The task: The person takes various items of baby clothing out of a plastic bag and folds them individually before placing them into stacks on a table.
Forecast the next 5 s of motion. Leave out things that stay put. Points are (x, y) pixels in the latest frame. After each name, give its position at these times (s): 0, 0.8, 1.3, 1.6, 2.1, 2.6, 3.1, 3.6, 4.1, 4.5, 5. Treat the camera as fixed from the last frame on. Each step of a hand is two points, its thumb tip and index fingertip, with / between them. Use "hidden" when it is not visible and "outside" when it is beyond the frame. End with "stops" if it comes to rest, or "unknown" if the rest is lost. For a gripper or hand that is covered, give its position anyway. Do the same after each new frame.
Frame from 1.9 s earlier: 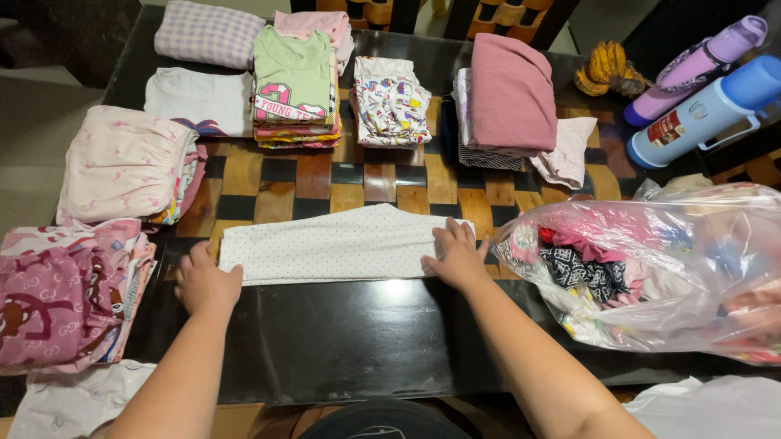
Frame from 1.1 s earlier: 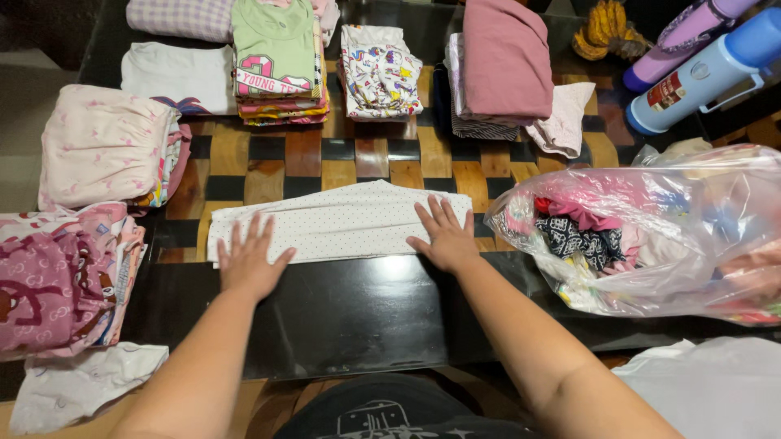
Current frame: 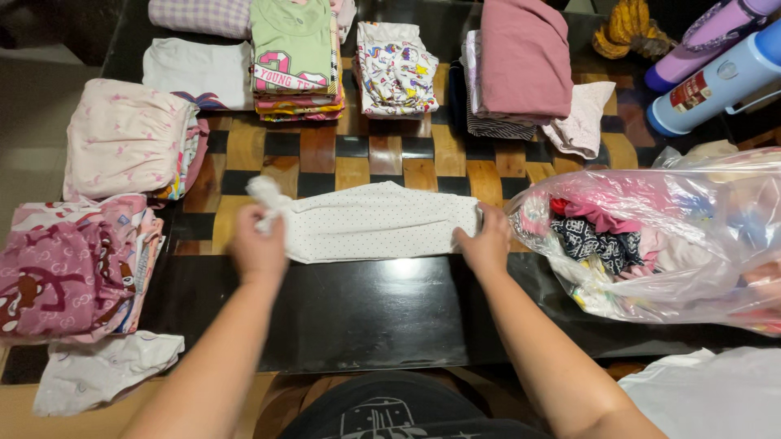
white polka-dot baby pants: (372, 224) (409, 223) (386, 220) (376, 223) (383, 214) (385, 180) (379, 77) (381, 77) (391, 74) (401, 93) (401, 93)
left hand: (282, 218)/(267, 214) (392, 259)/(379, 220) (344, 208)/(346, 212) (361, 223)/(336, 210) (371, 211)/(370, 214) (355, 178)/(354, 171) (330, 242)/(332, 232) (331, 260)/(331, 252) (347, 264)/(346, 256) (385, 239)/(386, 229) (463, 249)/(465, 239)
right hand: (454, 233)/(478, 205) (480, 229)/(502, 200) (376, 227)/(397, 178) (384, 214)/(388, 185) (379, 251)/(382, 213) (409, 150)/(396, 162) (403, 57)/(404, 61) (404, 57)/(421, 20) (367, 121)/(362, 61) (439, 212)/(445, 192) (606, 230)/(633, 229)

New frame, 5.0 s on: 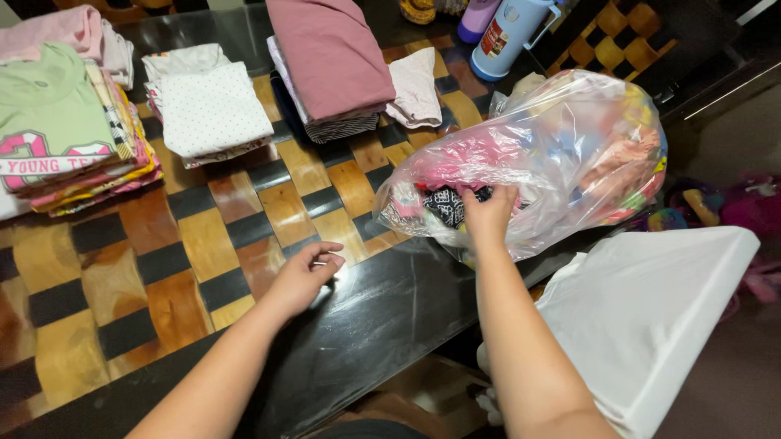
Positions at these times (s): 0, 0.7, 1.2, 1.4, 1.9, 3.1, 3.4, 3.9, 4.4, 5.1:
peach bear-print baby pants: (617, 167) (617, 167) (617, 167) (617, 167) (617, 167) (617, 167) (617, 167) (617, 167) (609, 134) (569, 166)
clear plastic bag of clothes: (537, 165) (537, 165) (537, 165) (537, 165) (550, 170) (543, 155) (550, 157) (547, 153) (551, 150) (542, 161)
black and white patterned garment: (451, 204) (489, 199) (508, 195) (508, 195) (508, 195) (508, 195) (508, 195) hidden hidden hidden
bright pink garment: (470, 165) (448, 193) (472, 201) stops
blue and yellow printed garment: (561, 146) (561, 146) (561, 146) (561, 146) (561, 146) (561, 146) (561, 146) (561, 146) (561, 146) (562, 129)
left hand: (339, 264)/(341, 250) (339, 273)/(341, 261) (329, 288)/(329, 273) (382, 270)/(388, 241) (490, 161)/(507, 127) (446, 147)/(465, 126) (501, 141)/(509, 113) (512, 167)/(520, 153) (592, 152)/(593, 103) (550, 145)/(549, 153)
right hand: (464, 187)/(484, 177) (460, 207)/(465, 189) (504, 205)/(505, 197) (504, 213)/(505, 203) (509, 228)/(513, 221) (560, 128)/(561, 122) (582, 120)/(573, 118) (619, 87)/(599, 92) (668, 64)/(652, 63) (623, 82)/(600, 90)

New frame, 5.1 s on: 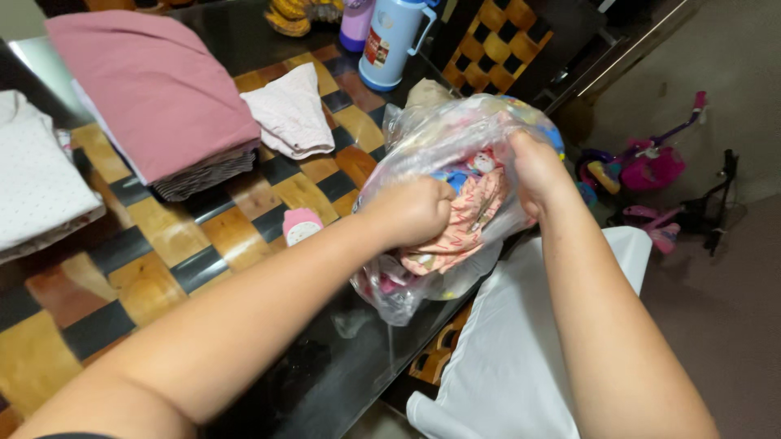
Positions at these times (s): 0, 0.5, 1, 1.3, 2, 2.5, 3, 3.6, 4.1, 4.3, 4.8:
peach bear-print baby pants: (464, 222) (441, 248) (424, 250) (374, 307) (339, 328) (167, 407) outside outside outside hidden hidden
clear plastic bag of clothes: (451, 189) (439, 189) (455, 194) (455, 196) (425, 228) (330, 363) outside stops
blue and yellow printed garment: (449, 180) (373, 194) (373, 194) (307, 309) (208, 379) stops
red cartoon-print garment: (481, 162) (460, 161) (464, 192) (404, 235) (325, 276) (217, 402) outside stops
left hand: (438, 202)/(441, 207) (459, 203)/(470, 175) (454, 195)/(454, 199) (365, 259)/(361, 251) (259, 390)/(263, 362) outside outside outside unknown
right hand: (506, 118)/(487, 122) (490, 127)/(483, 105) (457, 129)/(446, 133) (396, 204)/(398, 169) (378, 247)/(398, 226) (319, 345)/(271, 302) outside (192, 345)/(193, 311) outside unknown

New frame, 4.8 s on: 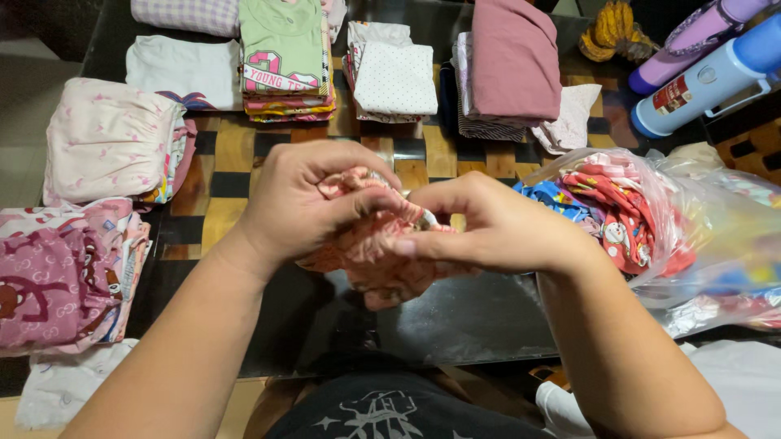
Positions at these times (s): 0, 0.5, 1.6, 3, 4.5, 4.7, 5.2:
peach bear-print baby pants: (381, 244) (427, 192) (381, 219) (329, 254) (338, 250) (332, 250) (324, 250)
left hand: (396, 198)/(394, 177) (378, 247)/(397, 242) (296, 199)/(302, 189) (371, 228)/(365, 194) (242, 275)/(222, 271) (225, 245)/(222, 247) (210, 208)/(196, 205)
right hand: (411, 253)/(397, 236) (465, 130)/(424, 123) (491, 202)/(481, 190) (439, 233)/(441, 241) (429, 272)/(421, 255) stops

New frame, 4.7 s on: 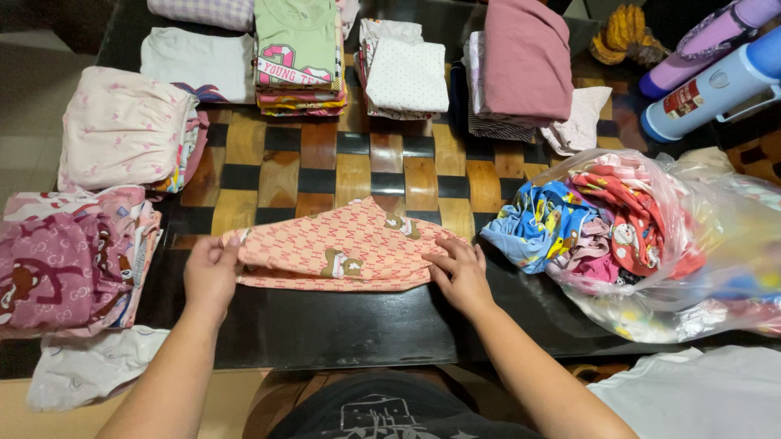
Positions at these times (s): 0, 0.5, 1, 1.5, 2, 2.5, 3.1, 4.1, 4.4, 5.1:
peach bear-print baby pants: (342, 249) (334, 249) (341, 258) (341, 257) (343, 257) (348, 243) (407, 217) (416, 245) (426, 251) (406, 229)
left hand: (237, 240)/(233, 243) (224, 204)/(211, 200) (239, 267)/(219, 270) (292, 252)/(283, 240) (367, 218)/(360, 217) (368, 212)/(361, 209) (338, 190)/(344, 184) (396, 203)/(403, 172) (384, 216)/(382, 191) (401, 177)/(448, 133)
right hand: (433, 270)/(426, 257) (437, 271)/(431, 258) (452, 250)/(464, 251) (456, 246)/(465, 244) (454, 252)/(458, 250) (450, 249)/(447, 250) (491, 194)/(461, 185) (477, 255)/(481, 225) (481, 264)/(496, 241) (457, 235)/(464, 209)

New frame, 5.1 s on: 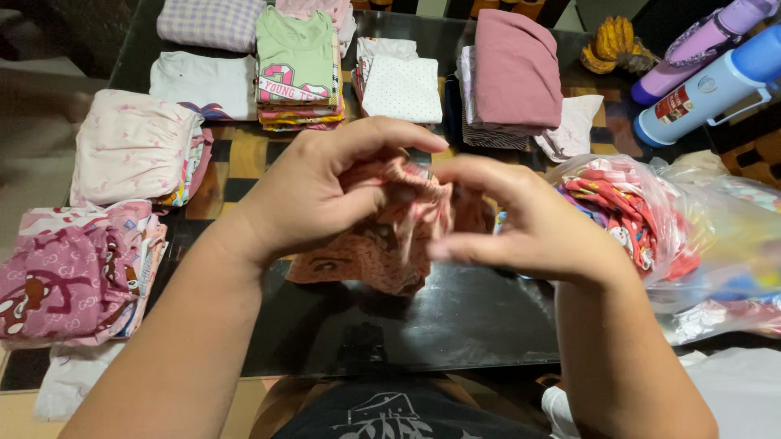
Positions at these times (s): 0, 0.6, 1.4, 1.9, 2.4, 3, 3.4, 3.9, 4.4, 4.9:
peach bear-print baby pants: (390, 232) (459, 192) (411, 210) (360, 214) (366, 258) stops
left hand: (383, 182)/(425, 139) (427, 287)/(432, 288) (332, 209)/(329, 201) (240, 176)/(239, 161) (284, 224)/(270, 206) (264, 260)/(251, 257) (259, 276)/(245, 243) (289, 274)/(250, 265) (277, 264)/(246, 254) (280, 269)/(263, 264)
right hand: (441, 237)/(447, 211) (484, 151)/(488, 83) (499, 154)/(510, 121) (480, 179)/(489, 152) (462, 237)/(475, 225) (454, 261)/(479, 240) (471, 245)/(476, 238) (490, 238)/(479, 243) (470, 255)/(468, 252) (456, 264)/(465, 262)

